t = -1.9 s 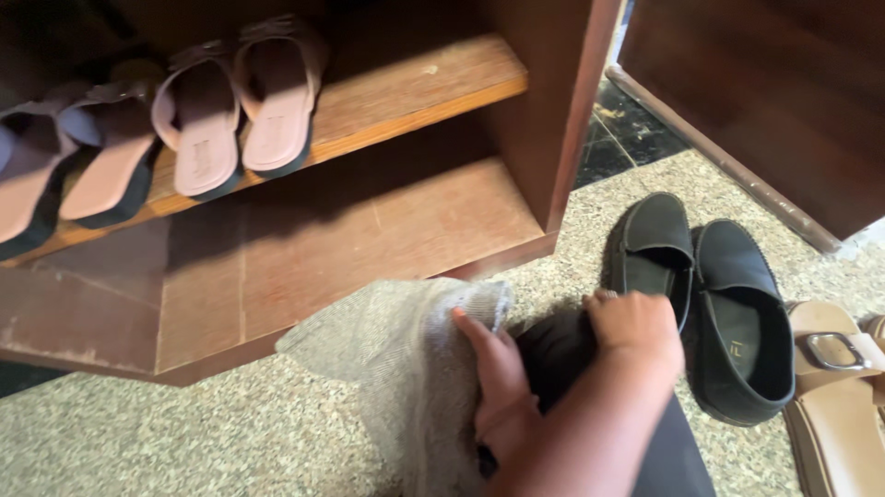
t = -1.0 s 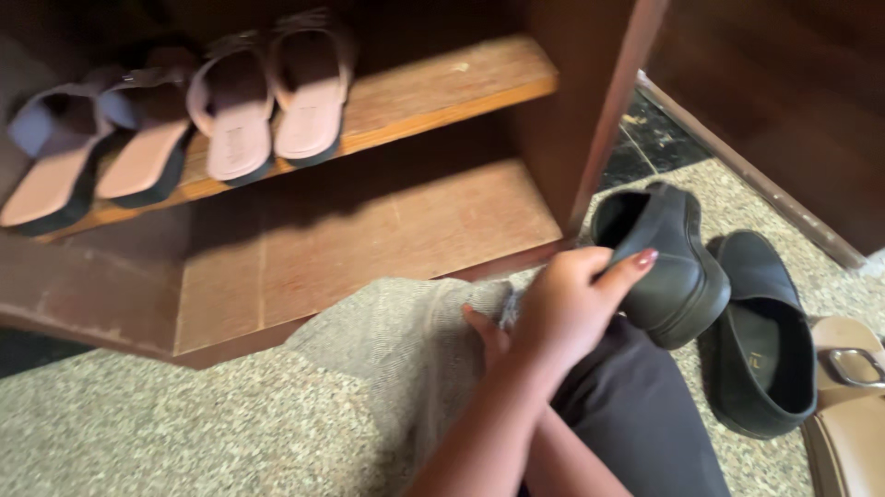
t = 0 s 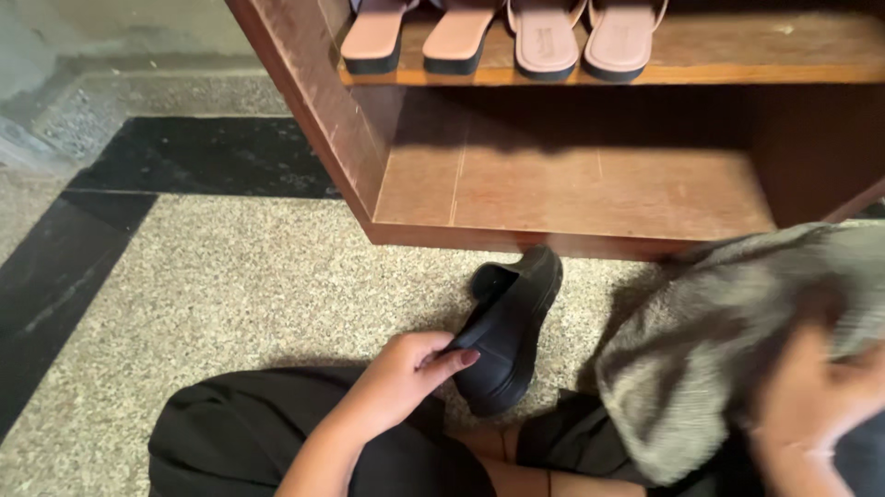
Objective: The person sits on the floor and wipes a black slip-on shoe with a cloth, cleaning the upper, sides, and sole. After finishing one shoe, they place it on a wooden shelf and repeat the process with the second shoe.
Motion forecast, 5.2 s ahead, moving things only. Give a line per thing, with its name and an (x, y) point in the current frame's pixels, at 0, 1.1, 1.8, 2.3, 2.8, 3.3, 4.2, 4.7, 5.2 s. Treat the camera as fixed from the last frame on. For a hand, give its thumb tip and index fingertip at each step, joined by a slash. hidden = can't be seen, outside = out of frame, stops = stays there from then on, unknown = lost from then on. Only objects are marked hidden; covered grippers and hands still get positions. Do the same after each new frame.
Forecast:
black slip-on shoe: (506, 331) (466, 324) (465, 329) (473, 335) (487, 338) (471, 353) (453, 381) (452, 378) (475, 335)
grey knitted cloth: (719, 338) (558, 312) (555, 315) (585, 305) (594, 309) (576, 306) (547, 316) (543, 318) (579, 311)
left hand: (472, 359)/(452, 376) (452, 310)/(450, 321) (459, 310)/(438, 337) (461, 313)/(440, 339) (471, 323)/(445, 353) (446, 302)/(444, 337) (445, 296)/(448, 332) (430, 290)/(448, 328) (426, 290)/(450, 315)
right hand: (803, 327)/(838, 296) (530, 394)/(503, 351) (526, 400)/(503, 367) (544, 354)/(530, 333) (582, 315)/(583, 291) (532, 368)/(502, 319) (494, 391)/(474, 341) (502, 394)/(479, 341) (550, 343)/(526, 300)

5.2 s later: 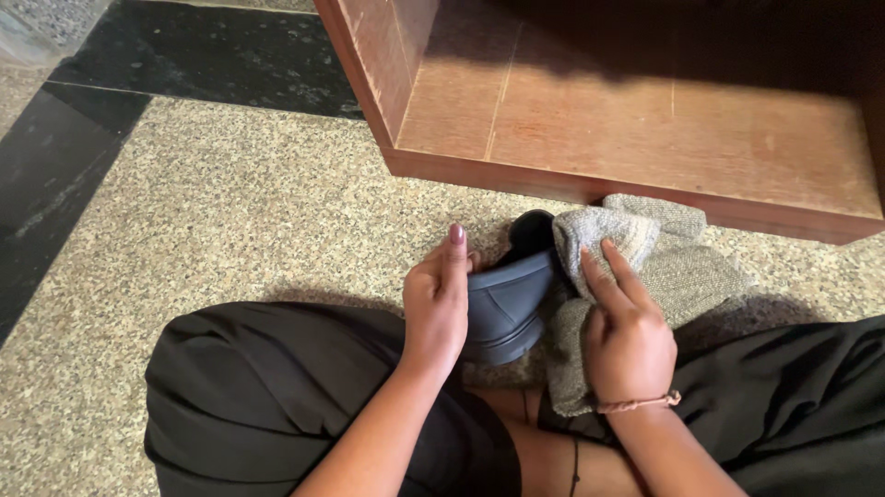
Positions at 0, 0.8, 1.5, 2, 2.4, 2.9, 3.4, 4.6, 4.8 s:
black slip-on shoe: (509, 293) (506, 293) (526, 286) (530, 280) (554, 278) (521, 275) (509, 287) (512, 300) (524, 294)
grey knitted cloth: (639, 273) (635, 274) (630, 290) (634, 299) (650, 289) (675, 274) (681, 278) (683, 273) (689, 273)
left hand: (457, 236)/(480, 267) (457, 233)/(477, 273) (476, 239)/(465, 295) (485, 252)/(464, 270) (545, 269)/(545, 298) (556, 276)/(562, 269) (562, 317)/(563, 300) (571, 330)/(574, 325) (571, 330)/(574, 322)
right hand: (597, 308)/(574, 256) (587, 317)/(562, 265) (651, 278)/(639, 235) (671, 274)/(670, 244) unknown

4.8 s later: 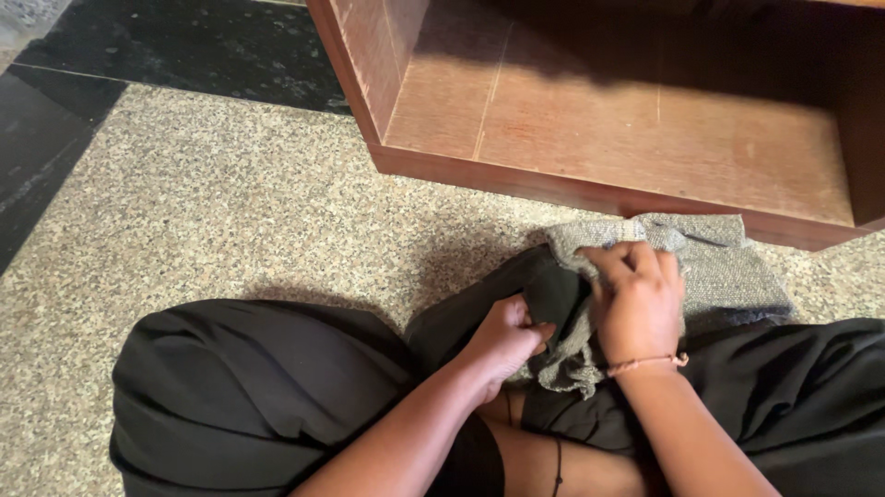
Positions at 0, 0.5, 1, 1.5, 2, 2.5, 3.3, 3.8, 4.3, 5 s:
black slip-on shoe: (509, 293) (511, 294) (520, 291) (521, 292) (511, 277) (513, 273) (532, 272) (538, 276) (539, 281) (532, 276)
grey knitted cloth: (671, 273) (670, 270) (672, 267) (670, 267) (660, 274) (652, 276) (658, 268) stops
left hand: (554, 328)/(557, 321) (559, 329)/(563, 320) (557, 328)/(562, 315) (553, 326)/(558, 314) (503, 259)/(528, 268) (492, 256)/(517, 263) (503, 270)/(524, 269) (509, 277)/(528, 276) (516, 280)/(536, 278) (517, 280)/(532, 283)
right hand: (590, 283)/(576, 256) (592, 288)/(584, 261) (617, 283)/(614, 256) (607, 284)/(603, 255) (581, 287)/(588, 262) (574, 295)/(586, 272) (599, 274)/(610, 280) (602, 267)/(613, 269) (609, 271)/(619, 275) (604, 278)/(615, 277)

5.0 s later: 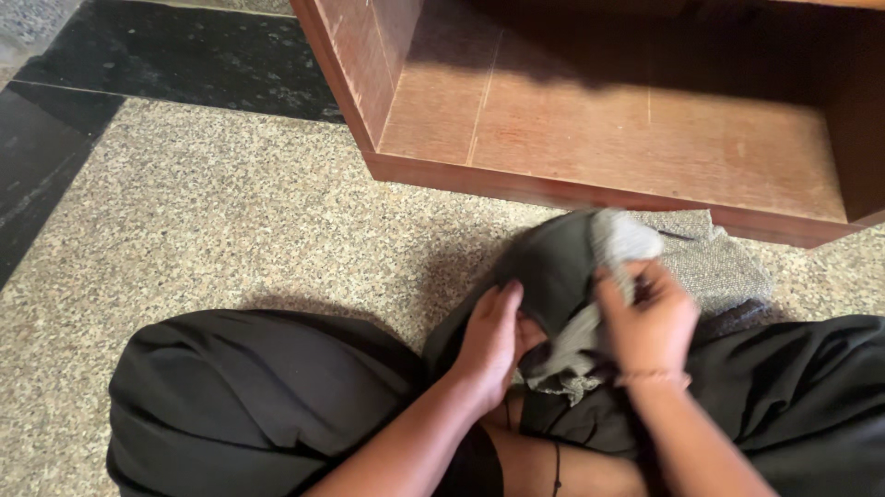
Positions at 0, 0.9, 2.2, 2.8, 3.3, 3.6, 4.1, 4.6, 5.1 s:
black slip-on shoe: (528, 279) (550, 277) (518, 281) (521, 283) (521, 279) (519, 277) stops
left hand: (514, 283)/(528, 286) (533, 288)/(547, 287) (533, 296)/(526, 310) (533, 294)/(529, 307) (528, 291)/(533, 309) (528, 293)/(534, 306) (534, 292)/(532, 315) (534, 293)/(537, 312) (524, 284)/(540, 292)
right hand: (599, 279)/(610, 278) (629, 269)/(651, 265) (581, 291)/(591, 269) (592, 287)/(605, 269) (587, 299)/(594, 279) (586, 299)/(593, 278) (570, 302)/(577, 281) (579, 309)/(582, 287) (569, 317)/(571, 294)

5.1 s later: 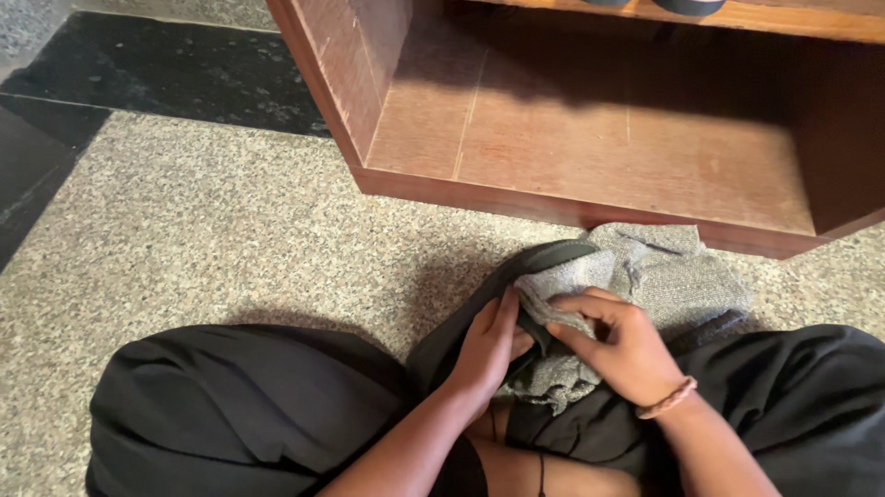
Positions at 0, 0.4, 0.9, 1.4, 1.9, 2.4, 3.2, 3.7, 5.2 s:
black slip-on shoe: (501, 293) (509, 298) (514, 300) (525, 294) (508, 273) (514, 260) (528, 269) (533, 258) (505, 271)
grey knitted cloth: (636, 284) (632, 283) (637, 283) (641, 278) (635, 290) (631, 287) (650, 285) (644, 297) (627, 302)
left hand: (511, 298)/(528, 305) (496, 283)/(530, 309) (485, 276)/(528, 295) (493, 278)/(522, 293) (459, 272)/(480, 279) (454, 264)/(479, 264) (491, 269)/(497, 262) (509, 279)/(506, 273) (504, 297)/(506, 300)
right hand: (555, 330)/(557, 307) (554, 327)/(555, 303) (570, 323)/(573, 294) (588, 297)/(600, 277) (548, 316)/(561, 300) (528, 339)/(539, 319) (558, 323)/(568, 304) (633, 282)/(648, 269) (637, 280)/(637, 262)

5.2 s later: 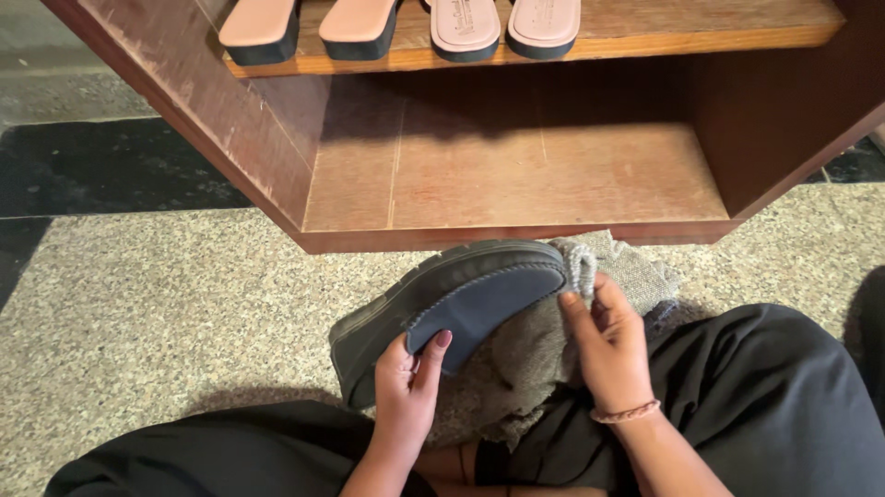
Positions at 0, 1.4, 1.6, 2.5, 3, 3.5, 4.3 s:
black slip-on shoe: (442, 311) (411, 372) (405, 357) (413, 342) (422, 346) (410, 357) (419, 372)
grey knitted cloth: (560, 320) (564, 303) (565, 302) (583, 294) (586, 296) (561, 295) (552, 297)
left hand: (444, 337)/(449, 338) (476, 362)/(472, 337) (464, 353)/(463, 332) (479, 356)/(471, 339) (481, 364)/(483, 348) (481, 367)/(486, 352) (500, 391)/(500, 363)
right hand: (565, 298)/(562, 281) (554, 313)/(541, 289) (555, 312)/(546, 289) (531, 323)/(530, 308) (537, 336)/(523, 310) (502, 351)/(465, 323) (489, 355)/(452, 327)

